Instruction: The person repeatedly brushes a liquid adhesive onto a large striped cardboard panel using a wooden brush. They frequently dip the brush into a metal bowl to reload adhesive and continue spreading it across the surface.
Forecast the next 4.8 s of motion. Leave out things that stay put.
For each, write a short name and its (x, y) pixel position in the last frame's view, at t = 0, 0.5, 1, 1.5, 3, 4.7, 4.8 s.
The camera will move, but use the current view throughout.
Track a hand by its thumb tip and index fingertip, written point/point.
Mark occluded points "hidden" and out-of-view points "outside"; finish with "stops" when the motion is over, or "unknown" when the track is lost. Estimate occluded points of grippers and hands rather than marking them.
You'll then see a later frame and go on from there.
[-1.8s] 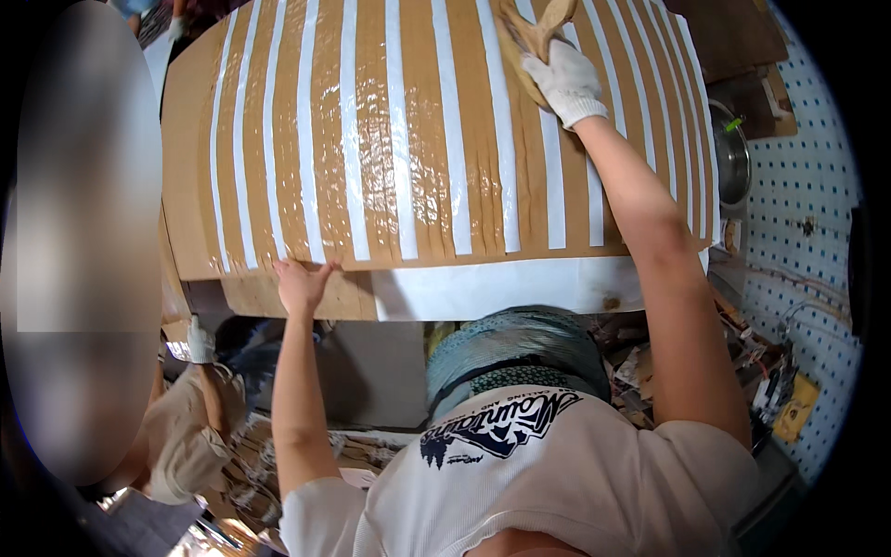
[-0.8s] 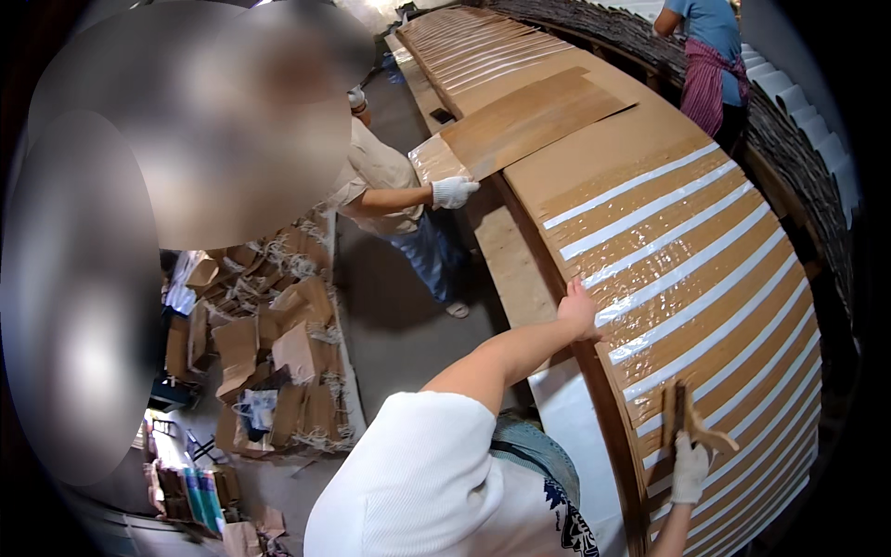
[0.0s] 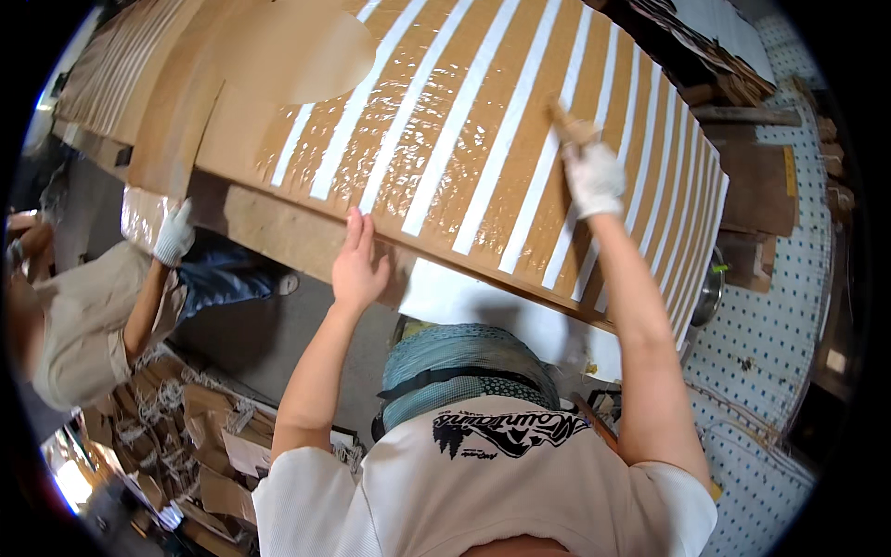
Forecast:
wooden glue brush: (572, 130) (560, 72) (469, 53) (438, 114) (621, 383) (693, 295) (691, 294)
left hand: (382, 258)/(366, 213) (369, 265)/(362, 221) (367, 268)/(363, 223) (359, 264)/(360, 218) (543, 343)/(541, 337) (573, 415)/(564, 415) (577, 417)/(568, 417)
right hand: (568, 152)/(574, 147) (556, 88)/(561, 86) (474, 92)/(479, 82) (443, 152)/(445, 138) (619, 390)/(610, 389) (692, 297)/(686, 308) (690, 297)/(685, 308)

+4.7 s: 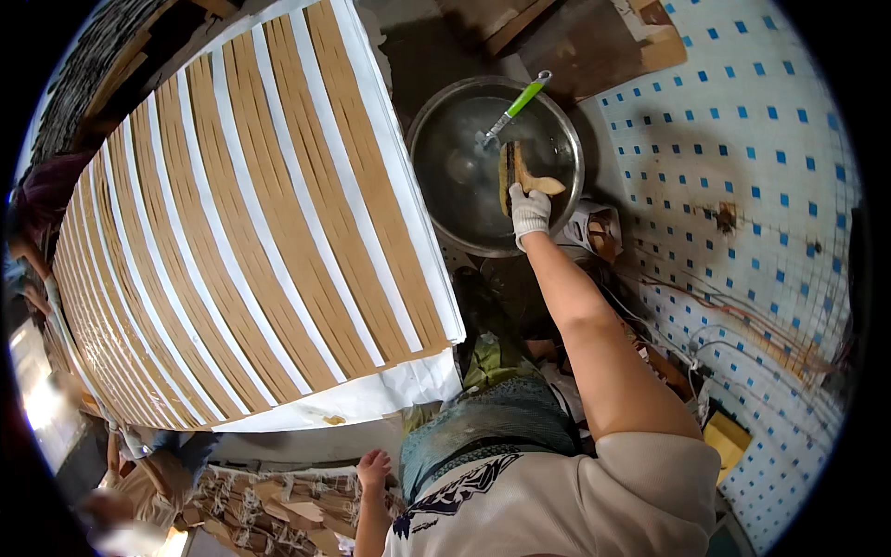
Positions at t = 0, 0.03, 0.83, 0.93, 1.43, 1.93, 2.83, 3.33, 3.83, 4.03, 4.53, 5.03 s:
wooden glue brush: (518, 177) (516, 176) (536, 175) (501, 178) (169, 308) (97, 196) (92, 156) (96, 138) (126, 323) (189, 399) (205, 407) (228, 427)
left hand: (381, 450)/(380, 447) (387, 451)/(386, 448) (307, 425)/(292, 427) (262, 425)/(244, 432) (221, 404)/(193, 409) (227, 415)/(196, 416) (229, 424)/(196, 424) (230, 422)/(195, 421) (230, 415)/(197, 417) (228, 415)/(197, 417) (215, 425)/(195, 405) (205, 419)/(195, 403)
right hand: (515, 184)/(522, 204) (513, 184)/(521, 204) (554, 176)/(543, 177) (516, 180)/(503, 176) (171, 321)/(192, 294) (104, 207)/(104, 192) (98, 169)/(103, 146) (105, 151)/(105, 130) (128, 309)/(126, 305) (188, 386)/(183, 385) (207, 397)/(197, 392) (228, 414)/(220, 407)

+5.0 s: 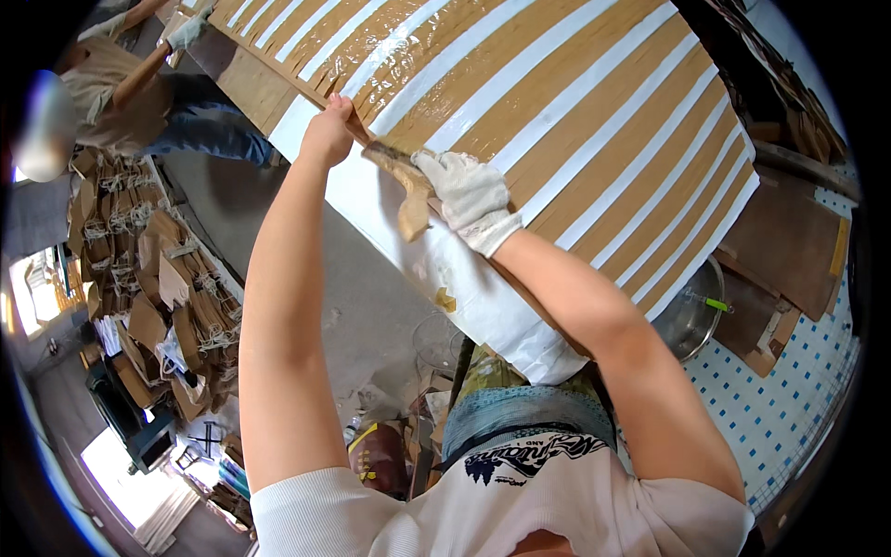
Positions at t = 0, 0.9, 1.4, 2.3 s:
wooden glue brush: (402, 177) (621, 29) outside outside
left hand: (337, 124)/(347, 100) (365, 154)/(333, 105) (353, 162)/(321, 110) (343, 172)/(314, 120)
right hand: (437, 174)/(436, 157) (622, 52)/(621, 49) (661, 17)/(661, 23) (668, 9)/(676, 9)

